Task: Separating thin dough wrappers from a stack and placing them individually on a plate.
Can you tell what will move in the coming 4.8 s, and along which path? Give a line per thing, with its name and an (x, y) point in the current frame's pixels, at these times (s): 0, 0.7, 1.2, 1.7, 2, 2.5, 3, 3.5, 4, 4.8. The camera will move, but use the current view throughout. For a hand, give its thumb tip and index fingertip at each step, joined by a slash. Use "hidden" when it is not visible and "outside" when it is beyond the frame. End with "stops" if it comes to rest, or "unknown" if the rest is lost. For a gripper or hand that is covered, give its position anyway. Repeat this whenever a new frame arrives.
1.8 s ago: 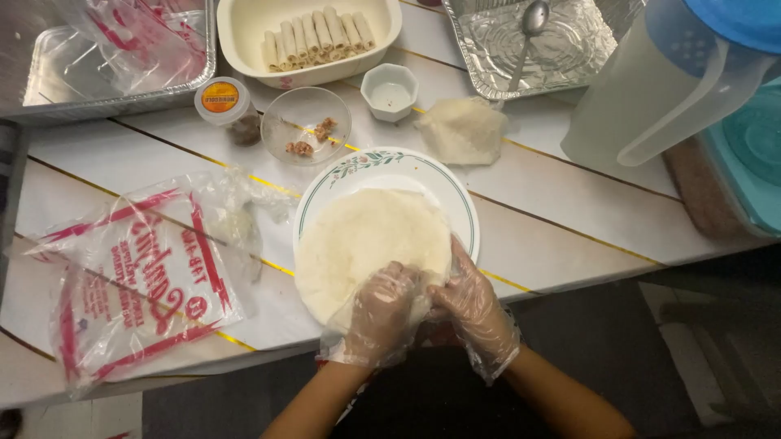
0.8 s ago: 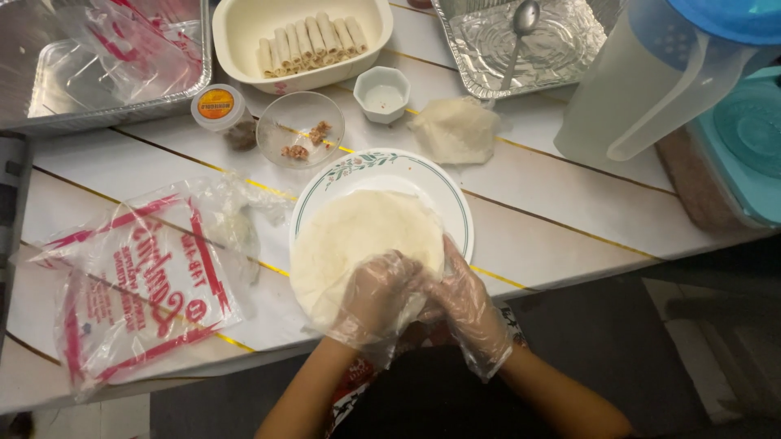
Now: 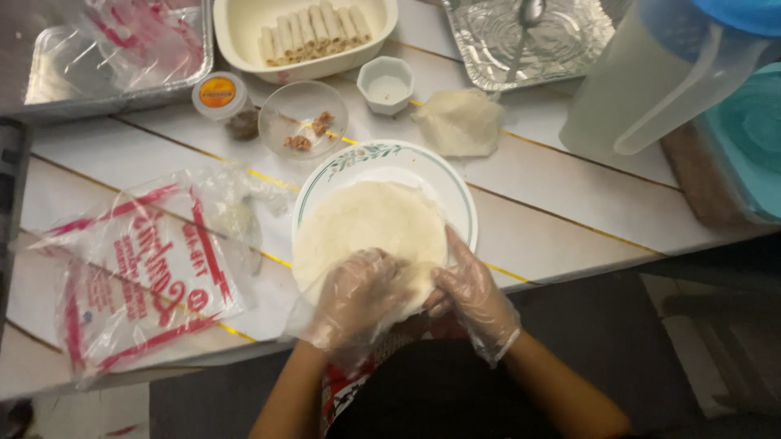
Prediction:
thin round dough wrapper: (369, 245) (361, 255) (355, 258) (360, 257) (365, 254) (362, 252) (353, 244) (356, 240) (360, 237) (366, 232)
left hand: (410, 293)/(402, 270) (324, 309)/(316, 315) (364, 324)/(376, 338) (362, 313)/(371, 341) (359, 311)/(372, 337) (357, 306)/(368, 342) (362, 315)/(378, 334) (361, 309)/(375, 343) (358, 314)/(374, 346) (364, 286)/(350, 256)
right hand: (432, 272)/(448, 227) (385, 286)/(385, 283) (367, 297)/(367, 296) (359, 288)/(360, 288) (362, 287)/(360, 284) (345, 284)/(348, 279) (340, 269)/(341, 245) (361, 257)/(356, 255) (365, 254)/(368, 234) (384, 246)/(381, 239)

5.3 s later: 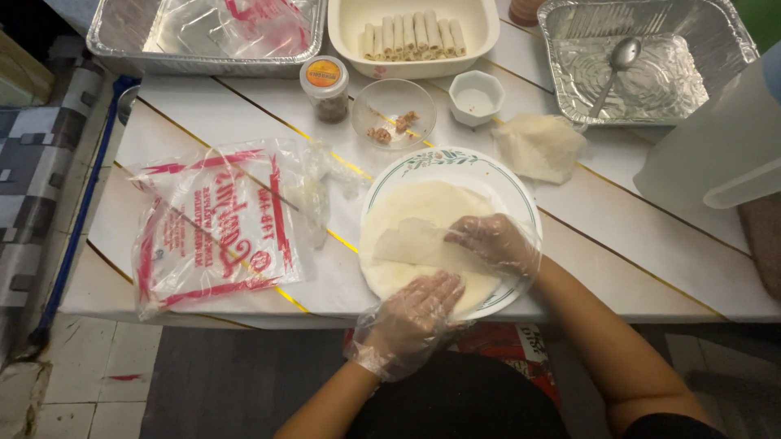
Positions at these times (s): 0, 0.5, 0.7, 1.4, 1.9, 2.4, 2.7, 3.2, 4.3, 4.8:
left hand: (461, 319)/(464, 286) (477, 331)/(465, 277) (470, 326)/(447, 275) (453, 324)/(431, 271) (447, 317)/(420, 270) (444, 315)/(420, 272) (446, 321)/(422, 276) (474, 326)/(468, 282) (485, 321)/(486, 295) (480, 320)/(487, 300)
right hand: (449, 241)/(449, 238) (420, 256)/(425, 239) (430, 230)/(427, 231) (401, 247)/(411, 225) (402, 223)/(407, 234) (408, 210)/(418, 221) (418, 206)/(423, 210) (466, 245)/(481, 240) (468, 276)/(490, 269) (473, 258)/(491, 264)

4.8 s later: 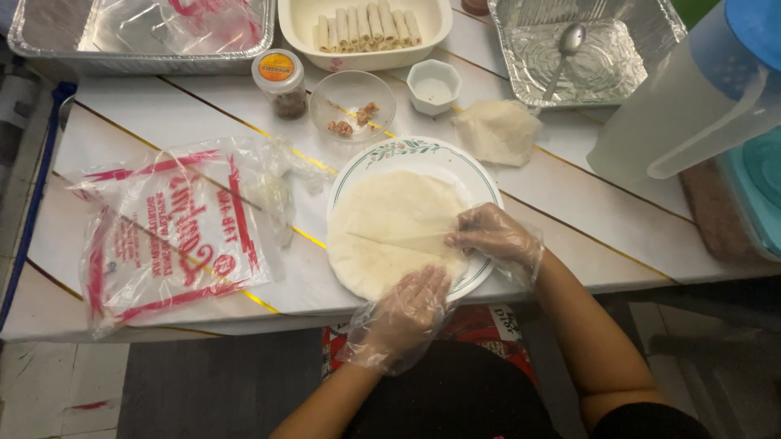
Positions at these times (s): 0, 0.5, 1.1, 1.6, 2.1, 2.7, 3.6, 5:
thin round dough wrapper: (404, 217) (403, 217) (402, 213) (400, 214) (403, 208) (398, 203) stops
left hand: (449, 304)/(454, 283) (451, 306)/(450, 289) (467, 307)/(459, 280) (458, 300)/(435, 256) (455, 304)/(435, 261) (438, 296)/(406, 244) (432, 295)/(405, 248) (422, 289)/(390, 249)
right hand: (438, 244)/(456, 248) (445, 236)/(450, 241) (440, 215)/(443, 212) (408, 200)/(409, 205) (409, 178)/(422, 189) (383, 183)/(402, 188) (386, 174)/(388, 176) (367, 180)/(375, 183)

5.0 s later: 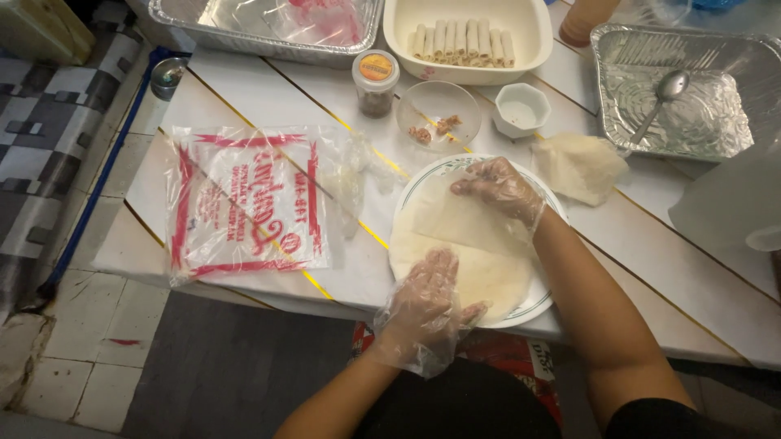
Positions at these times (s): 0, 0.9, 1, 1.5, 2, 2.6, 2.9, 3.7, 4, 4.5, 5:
thin round dough wrapper: (471, 215) (479, 216) (478, 216) (470, 218) (492, 214) (484, 219) (488, 216) (471, 213) (461, 211) (470, 211) (459, 212)
left hand: (482, 307)/(457, 261) (433, 243)/(419, 224) (460, 246)/(431, 194) (517, 216)/(479, 195) (513, 200)/(505, 204) (519, 213)/(469, 199) (512, 212)/(502, 201) (500, 175)/(480, 178) (476, 168)/(460, 168) (504, 196)/(485, 189) (493, 187)/(475, 178)
right hand: (449, 190)/(455, 194) (466, 201)/(468, 190) (468, 201)/(474, 188) (530, 282)/(527, 267) (522, 293)/(522, 282) (526, 290)/(526, 264) (528, 290)/(528, 263) (532, 289)/(528, 265) (531, 290)/(527, 266) (505, 277)/(512, 244) (510, 278)/(514, 243)

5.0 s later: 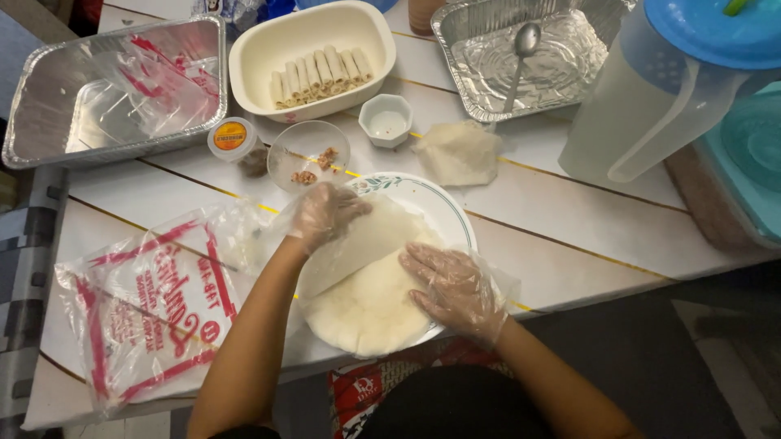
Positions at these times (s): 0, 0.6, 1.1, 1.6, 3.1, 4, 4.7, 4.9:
thin round dough wrapper: (356, 244) (335, 242) (326, 238) (324, 230) (207, 254) (127, 373) (97, 320) (119, 319)
left hand: (376, 210)/(361, 205) (330, 192)/(321, 193) (308, 212)/(303, 200) (312, 192)/(306, 191) (228, 163)/(229, 171) (153, 323)/(139, 287) (95, 360)/(99, 345) (127, 346)/(125, 329)
right hand: (413, 295)/(403, 261) (414, 294)/(403, 262) (412, 293)/(404, 260) (378, 302)/(361, 267) (383, 306)/(372, 278) (243, 266)/(223, 244) (169, 286)/(167, 282) (212, 310)/(201, 307)

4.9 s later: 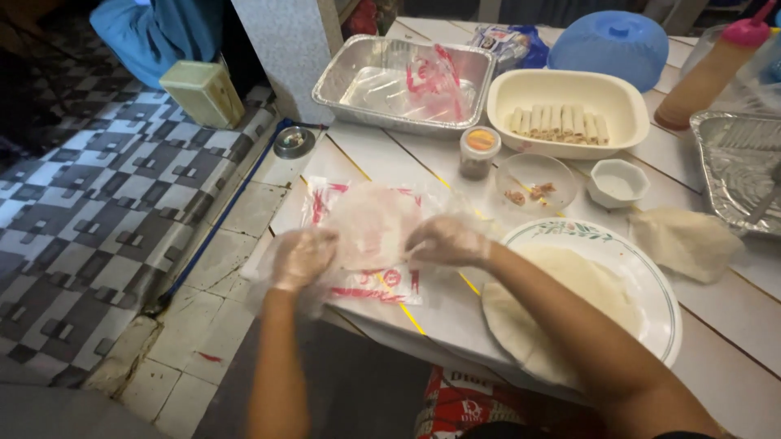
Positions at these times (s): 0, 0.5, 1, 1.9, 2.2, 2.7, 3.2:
thin round dough wrapper: (370, 227) (374, 218) (360, 221) (504, 253) (532, 253) (535, 269) (511, 323)
metal spoon: (766, 200) (766, 200) (766, 200) (766, 200) (780, 183) outside (379, 211)
left hand: (341, 251)/(342, 239) (439, 263)/(442, 238) (393, 244)/(395, 233) (462, 209)/(476, 215) (505, 206)/(533, 205) (515, 239)/(547, 240) (473, 297)/(487, 319)
right hand: (416, 258)/(407, 251) (602, 281)/(594, 268) (645, 328)/(638, 314) outside/(746, 158) (751, 211)/(765, 199) outside (402, 220)/(402, 221)

